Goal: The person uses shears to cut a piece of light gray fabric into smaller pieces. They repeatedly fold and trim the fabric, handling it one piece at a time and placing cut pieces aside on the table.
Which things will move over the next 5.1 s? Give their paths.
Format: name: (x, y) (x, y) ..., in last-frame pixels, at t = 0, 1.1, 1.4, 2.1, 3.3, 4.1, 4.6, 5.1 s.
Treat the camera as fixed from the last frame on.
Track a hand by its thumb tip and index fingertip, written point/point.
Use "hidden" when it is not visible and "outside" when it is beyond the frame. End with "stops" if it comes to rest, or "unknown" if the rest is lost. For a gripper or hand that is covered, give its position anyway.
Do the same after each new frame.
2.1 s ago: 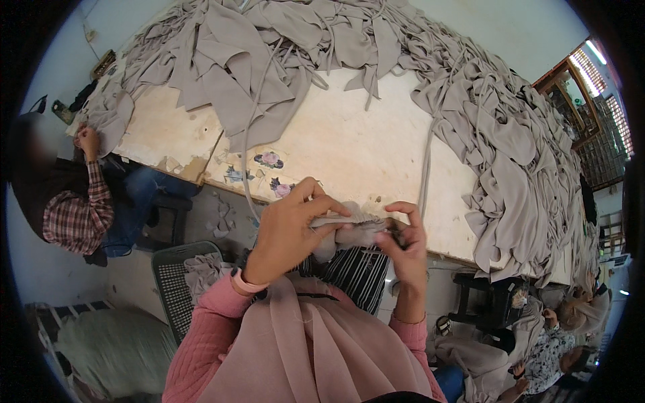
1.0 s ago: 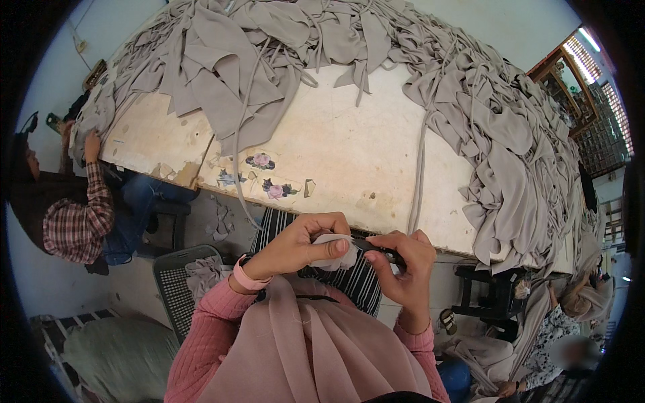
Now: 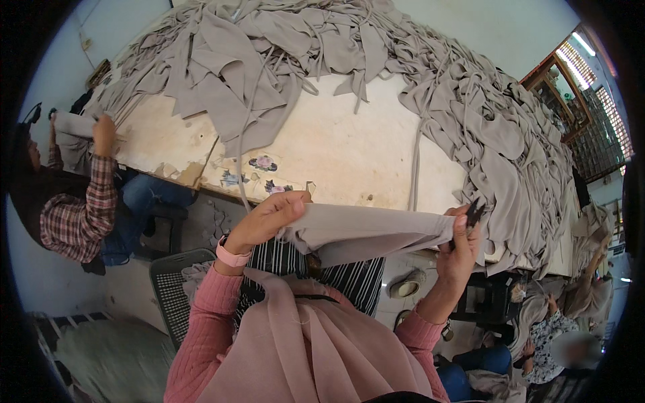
light gray fabric piece: (365, 232) (351, 231) (347, 244) (348, 250) (348, 246) (345, 254) (344, 255) (350, 259)
small black thread shears: (472, 217) hidden hidden (393, 236) (392, 231) (380, 238) stops
left hand: (308, 209)/(307, 218) (336, 211)/(339, 214) (340, 216)/(341, 217) (345, 246)/(351, 223) (341, 226)/(348, 219) (345, 238)/(352, 228) (347, 238)/(352, 231) (339, 251)/(352, 242)
right hand: (465, 216)/(455, 217) (354, 272)/(343, 257) (358, 258)/(352, 242) (366, 238)/(366, 226) (377, 226)/(386, 225) (364, 233)/(375, 235) (366, 232)/(378, 235) (363, 243)/(361, 220)

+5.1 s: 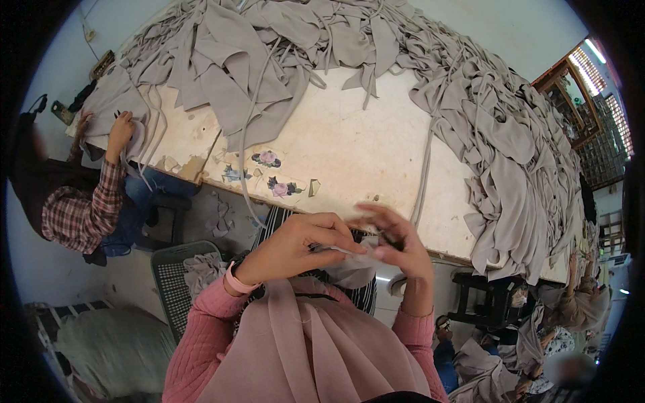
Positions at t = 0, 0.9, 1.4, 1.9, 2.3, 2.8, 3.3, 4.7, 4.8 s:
light gray fabric piece: (353, 264) (340, 259) (340, 256) (340, 257) (347, 260) (341, 262) (343, 263) (341, 267) (340, 260)
small black thread shears: (389, 241) (375, 259) (380, 245) (372, 250) (389, 233) (371, 245) (377, 243) (382, 250) (390, 247)
left hand: (342, 255)/(356, 246) (340, 247)/(334, 248) (340, 233)/(332, 242) (341, 237)/(340, 240) (344, 247)/(340, 186) (347, 240)/(326, 180) (348, 245)/(329, 184) (347, 232)/(348, 227) (332, 190)/(334, 190)
right hand: (366, 248)/(366, 223) (352, 255)/(356, 240) (363, 248)/(372, 232) (358, 246)/(366, 228) (371, 239)/(370, 231) (365, 248)/(373, 236) (368, 242)/(377, 231) (355, 256)/(379, 229) (361, 252)/(386, 226)

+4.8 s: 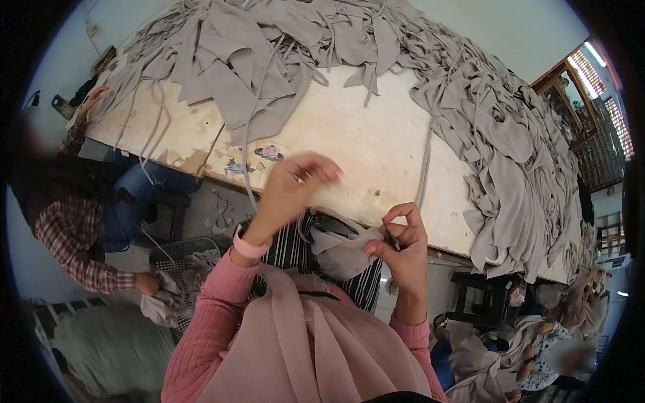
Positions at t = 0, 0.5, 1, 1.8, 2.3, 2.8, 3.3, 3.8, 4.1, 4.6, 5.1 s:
light gray fabric piece: (343, 252) (391, 229) (390, 238) (358, 246) (383, 238) (462, 209) (456, 244) (381, 249) (397, 240) (400, 247) (399, 238)
small black thread shears: (392, 239) (487, 209) (549, 238) (408, 244) (436, 208) (588, 184) (499, 223) (407, 249) (483, 228) (447, 235) (485, 235)
left hand: (336, 182)/(337, 182) (331, 218)/(338, 205) (285, 225)/(284, 215) (356, 230)/(356, 184) (379, 247)/(383, 222) (361, 231)/(367, 220) (328, 213)/(333, 205) (359, 253)/(364, 251) (333, 232)/(339, 221) (354, 243)/(359, 237) (345, 225)/(348, 219)
right hand: (363, 243)/(388, 218) (459, 212)/(477, 195) (537, 232)/(542, 226) (382, 243)/(387, 231) (407, 205)/(416, 202) (571, 158)/(577, 157) (617, 240)/(619, 238) (395, 255)/(396, 227) (464, 231)/(468, 221) (429, 233)/(434, 219) (456, 226)/(464, 224)

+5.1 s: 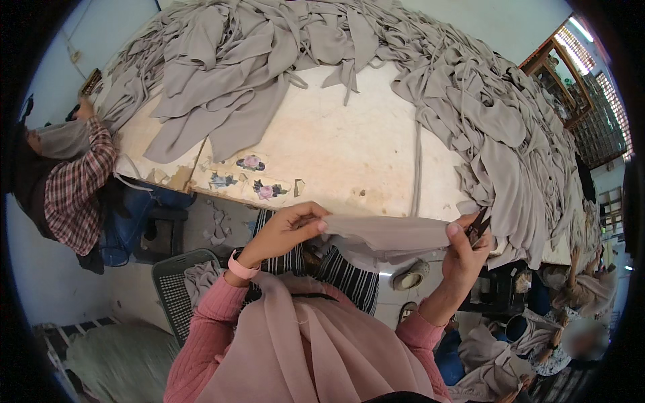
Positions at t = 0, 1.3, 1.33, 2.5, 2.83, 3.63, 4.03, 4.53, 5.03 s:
light gray fabric piece: (385, 239) (401, 239) (399, 237) (409, 242) (365, 228) (383, 252) (399, 241) (337, 251) (361, 227)
small black thread shears: (477, 229) (515, 217) (501, 222) (558, 230) (514, 210) (478, 234) (553, 241) (370, 237) (443, 213)
left hand: (328, 230)/(332, 223) (350, 230)/(351, 224) (343, 227)/(347, 223) (297, 227)/(300, 214) (219, 182)/(230, 195) (315, 241)/(323, 233) (278, 205)/(284, 204) (321, 228)/(328, 240) (296, 209)/(303, 203)
right hand: (444, 222)/(453, 219) (484, 199)/(485, 199) (482, 196)/(485, 196) (548, 216)/(543, 217) (504, 204)/(502, 205) (461, 243)/(458, 240) (542, 234)/(536, 236) (364, 235)/(362, 216) (427, 212)/(432, 211)

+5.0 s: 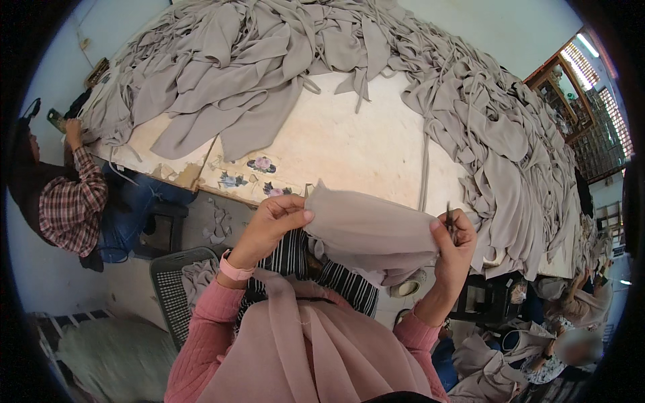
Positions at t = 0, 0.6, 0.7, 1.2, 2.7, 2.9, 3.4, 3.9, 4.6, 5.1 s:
light gray fabric piece: (371, 234) (359, 259) (355, 261) (355, 263) (397, 235) (385, 238) (361, 252) (352, 247) (361, 249) (355, 248)
small black thread shears: (450, 224) (403, 222) (399, 228) (389, 235) (513, 176) (478, 188) (398, 237) (385, 243) (409, 222) (390, 237)
left hand: (309, 213)/(315, 208) (352, 232)/(354, 226) (347, 228)/(347, 216) (342, 231)/(356, 212) (337, 229)/(336, 229) (344, 226)/(325, 229) (355, 239)/(333, 236) (349, 232)/(327, 229) (353, 241)/(333, 238) (353, 236)/(332, 238)
right hand: (434, 222)/(439, 221) (377, 220)/(388, 208) (380, 223)/(392, 216) (376, 231)/(388, 227) (500, 175)/(499, 176) (465, 177)/(467, 178) (372, 234)/(375, 220) (368, 241)/(380, 236) (390, 209)/(392, 211) (359, 229)/(364, 216)

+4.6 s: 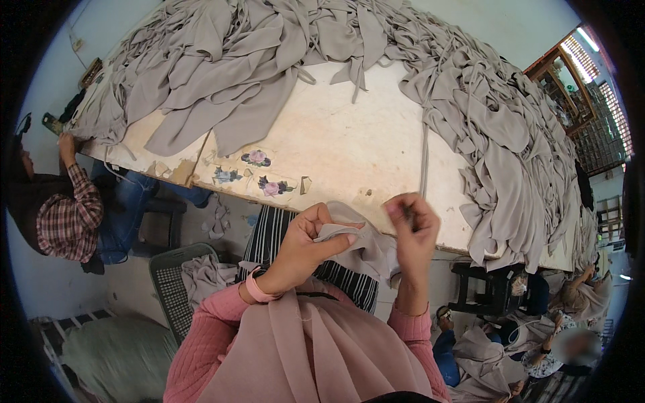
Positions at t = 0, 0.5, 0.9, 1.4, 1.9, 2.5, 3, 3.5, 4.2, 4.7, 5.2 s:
light gray fabric piece: (359, 244) (353, 243) (343, 237) (344, 235) (344, 239) (353, 247) (376, 234) (332, 241) (338, 256) (347, 255) (344, 253)
small black thread shears: (408, 216) (389, 231) (374, 233) (377, 235) (374, 240) (401, 238) (520, 217) (397, 231) (371, 240) (410, 220) (388, 271)
left hand: (350, 236)/(330, 233) (351, 231)/(328, 233) (341, 218)/(322, 224) (340, 225)/(323, 230) (335, 231)/(324, 233) (338, 232)/(335, 221) (265, 218)/(261, 212) (306, 209)/(306, 203) (337, 239)/(339, 232) (317, 244)/(327, 234) (315, 248)/(325, 244)
right hand: (389, 202)/(391, 204) (356, 223)/(362, 209) (360, 231)/(372, 228) (366, 231)/(376, 231) (365, 237)/(374, 237) (370, 233)/(376, 226) (511, 218)/(505, 212) (376, 231)/(387, 214) (354, 234)/(353, 224) (381, 229)/(386, 223) (355, 287)/(363, 261)

